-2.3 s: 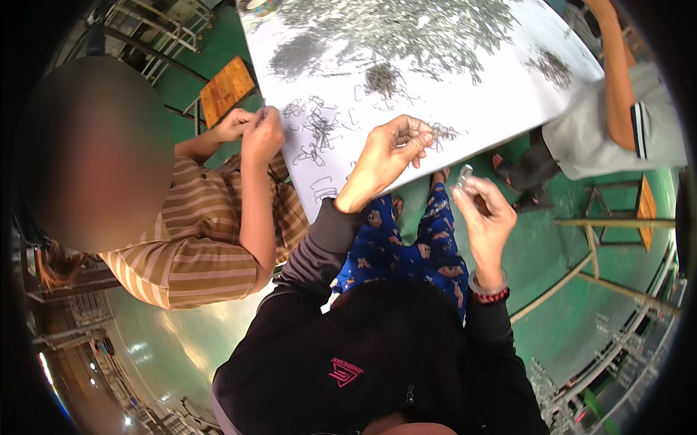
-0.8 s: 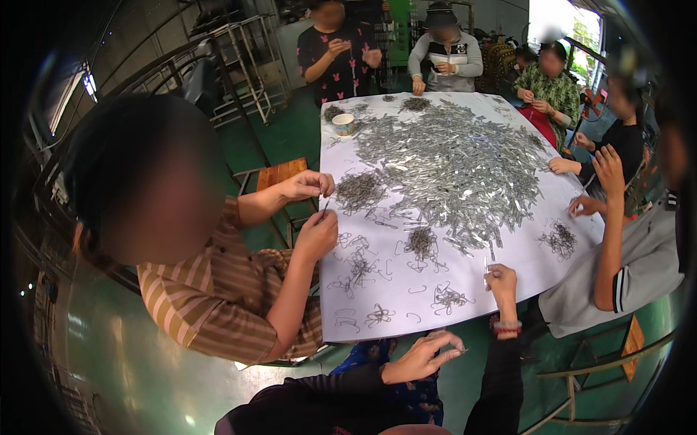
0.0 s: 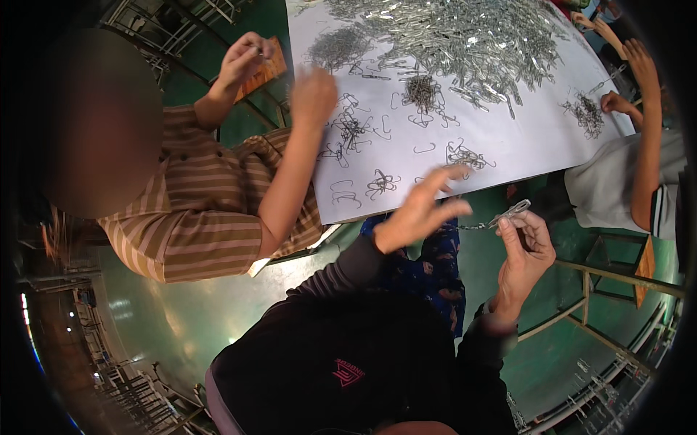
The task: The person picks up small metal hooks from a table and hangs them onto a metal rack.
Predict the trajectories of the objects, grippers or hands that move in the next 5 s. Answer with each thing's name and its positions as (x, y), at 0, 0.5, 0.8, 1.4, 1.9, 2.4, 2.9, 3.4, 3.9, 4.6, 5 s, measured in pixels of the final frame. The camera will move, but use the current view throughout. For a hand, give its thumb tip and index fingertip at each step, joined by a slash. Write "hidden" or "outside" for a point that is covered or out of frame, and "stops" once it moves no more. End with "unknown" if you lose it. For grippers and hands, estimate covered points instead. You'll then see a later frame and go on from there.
chain of metal clips and hooks: (503, 217) (492, 222) (490, 225) (480, 231) (471, 214) (482, 215) (476, 234) (474, 236) (478, 228) (479, 238) (476, 227)
left hand: (470, 200)/(470, 176) (415, 122)/(413, 120) (406, 133)/(404, 133) (451, 134)/(450, 127) (422, 147)/(430, 125) (423, 90)/(409, 71) (425, 75)/(424, 68) (412, 114)/(409, 112) (439, 125)/(439, 122) (432, 128)/(431, 122) (444, 137)/(445, 130)
right hand: (500, 221)/(512, 212) (486, 228)/(499, 221) (485, 232)/(496, 225) (475, 238)/(485, 229) (467, 224)/(477, 216) (476, 225)/(485, 217) (470, 244)/(481, 235) (467, 245)/(478, 238) (474, 235)/(484, 229) (472, 247)/(482, 241) (470, 234)/(481, 224)

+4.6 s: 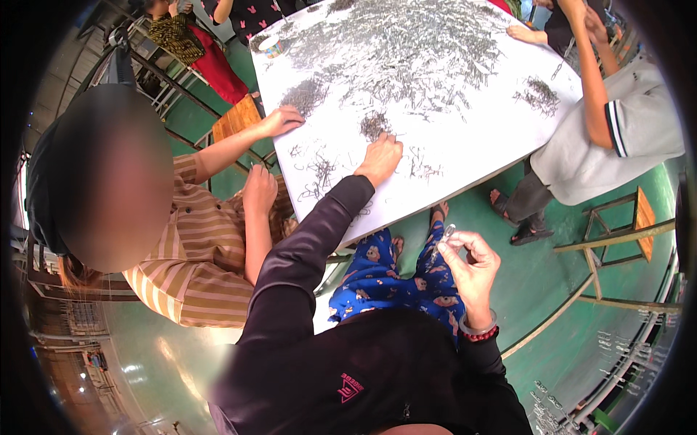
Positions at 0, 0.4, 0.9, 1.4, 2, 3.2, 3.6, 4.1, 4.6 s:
chain of metal clips and hooks: (445, 236) (442, 228) (441, 219) (445, 226) (439, 227) (468, 218) (476, 199) (467, 197) (462, 201)
left hand: (397, 154)/(394, 149) (399, 159)/(400, 153) (438, 211)/(439, 210) (437, 228)/(439, 226) (435, 228)/(438, 222) (402, 155)/(393, 154) (424, 161)/(422, 155) (460, 190)/(459, 183) (456, 201)/(457, 196)
right hand: (441, 245)/(449, 238) (439, 236)/(446, 224) (437, 230)/(442, 218) (486, 161)/(481, 165) (468, 146)/(469, 143) (461, 226)/(470, 215) (474, 209)/(484, 189) (462, 210)/(469, 193) (457, 129)/(455, 126)

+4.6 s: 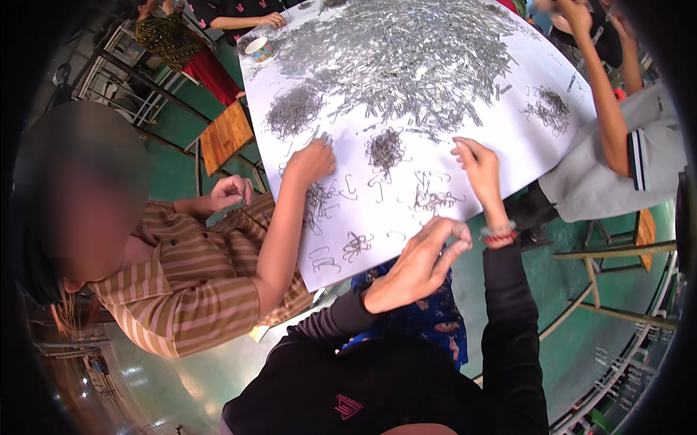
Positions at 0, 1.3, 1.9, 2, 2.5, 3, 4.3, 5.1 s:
chain of metal clips and hooks: (468, 244) (469, 223) (453, 236) (450, 233) (450, 236) (464, 239) hidden hidden
left hand: (462, 243)/(463, 237) (446, 247)/(443, 239) (382, 182)/(382, 179) (384, 178)/(381, 177) (404, 185)/(407, 174) (458, 245)/(460, 234) (490, 247)/(494, 248) (456, 222)/(462, 219)
right hand: (461, 148)/(458, 143) (469, 230)/(474, 218) (451, 245)/(459, 236) (449, 244)/(457, 235) (452, 242)/(459, 230) (456, 250)/(463, 239) unknown

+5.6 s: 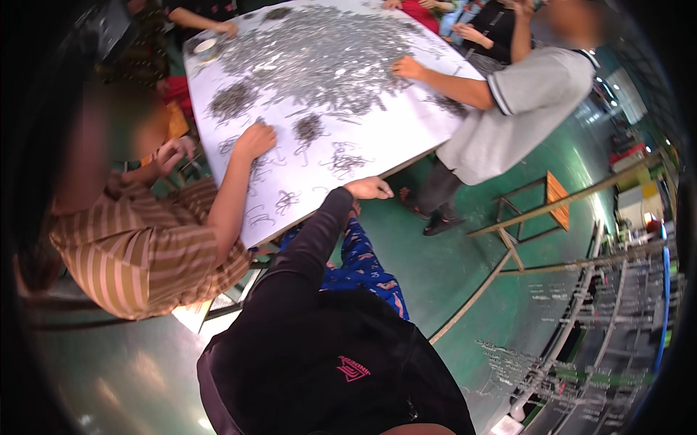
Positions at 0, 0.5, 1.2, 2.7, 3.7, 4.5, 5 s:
chain of metal clips and hooks: hidden hidden (361, 130) (374, 168) (385, 152) (392, 159) (418, 176)
left hand: (388, 197)/(393, 195) (386, 237)/(364, 232) (323, 143)/(322, 141) (353, 157)/(351, 157) (376, 176)/(373, 174) (341, 153)/(329, 135) (313, 125)/(313, 124)
right hand: (598, 406)/(603, 400) (578, 266)/(581, 250) (369, 135)/(365, 134) (378, 161)/(376, 160) (383, 158)/(391, 148) (390, 165)/(397, 159) (416, 182)/(421, 175)

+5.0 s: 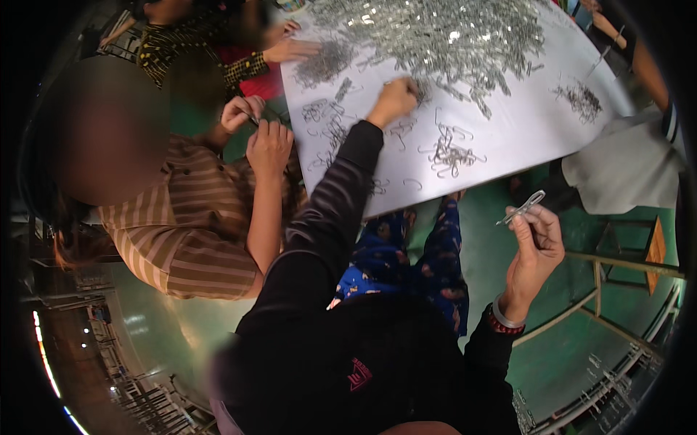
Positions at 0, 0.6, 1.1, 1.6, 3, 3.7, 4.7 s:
chain of metal clips and hooks: (522, 208) (521, 213) (505, 223) (521, 226) (523, 229) (510, 260) (469, 216)
left hand: (412, 95)/(413, 93) (411, 77)/(409, 74) (416, 90)/(418, 85) (430, 73)/(427, 73) (370, 129)/(365, 128) (365, 114)/(364, 111) (465, 210)/(466, 204)
right hand: (516, 215)/(526, 207) (515, 224)/(526, 215) (498, 233)/(511, 222) (513, 233)/(528, 221) (516, 234)/(529, 228) (504, 262)/(515, 256) (463, 227)/(472, 218)

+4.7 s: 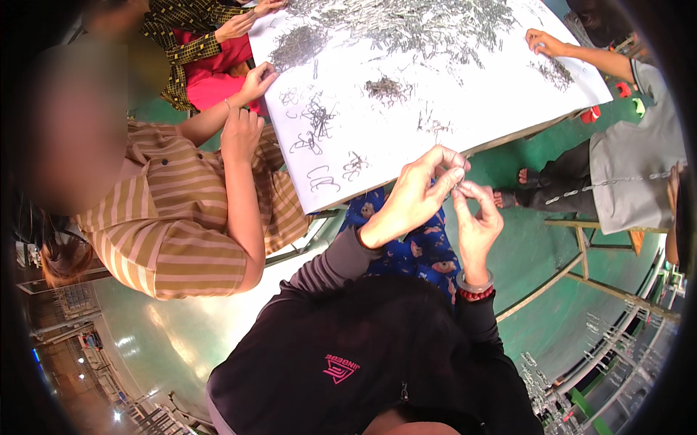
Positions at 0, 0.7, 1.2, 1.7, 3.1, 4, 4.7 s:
chain of metal clips and hooks: (462, 181) (452, 186) (482, 153) (482, 160) (489, 196) (491, 197) (487, 189)
left hand: (458, 173)/(458, 168) (449, 185)/(447, 180) (466, 173)/(464, 167) (455, 181)/(453, 170) (384, 150)/(380, 147) (370, 128)/(370, 125) (354, 106)/(353, 102)
right hand: (456, 193)/(463, 183) (464, 93)/(463, 90) (487, 155)/(489, 143) (481, 166)/(488, 158) (496, 197)/(508, 192) (499, 198)/(507, 196) (492, 191)/(500, 192)

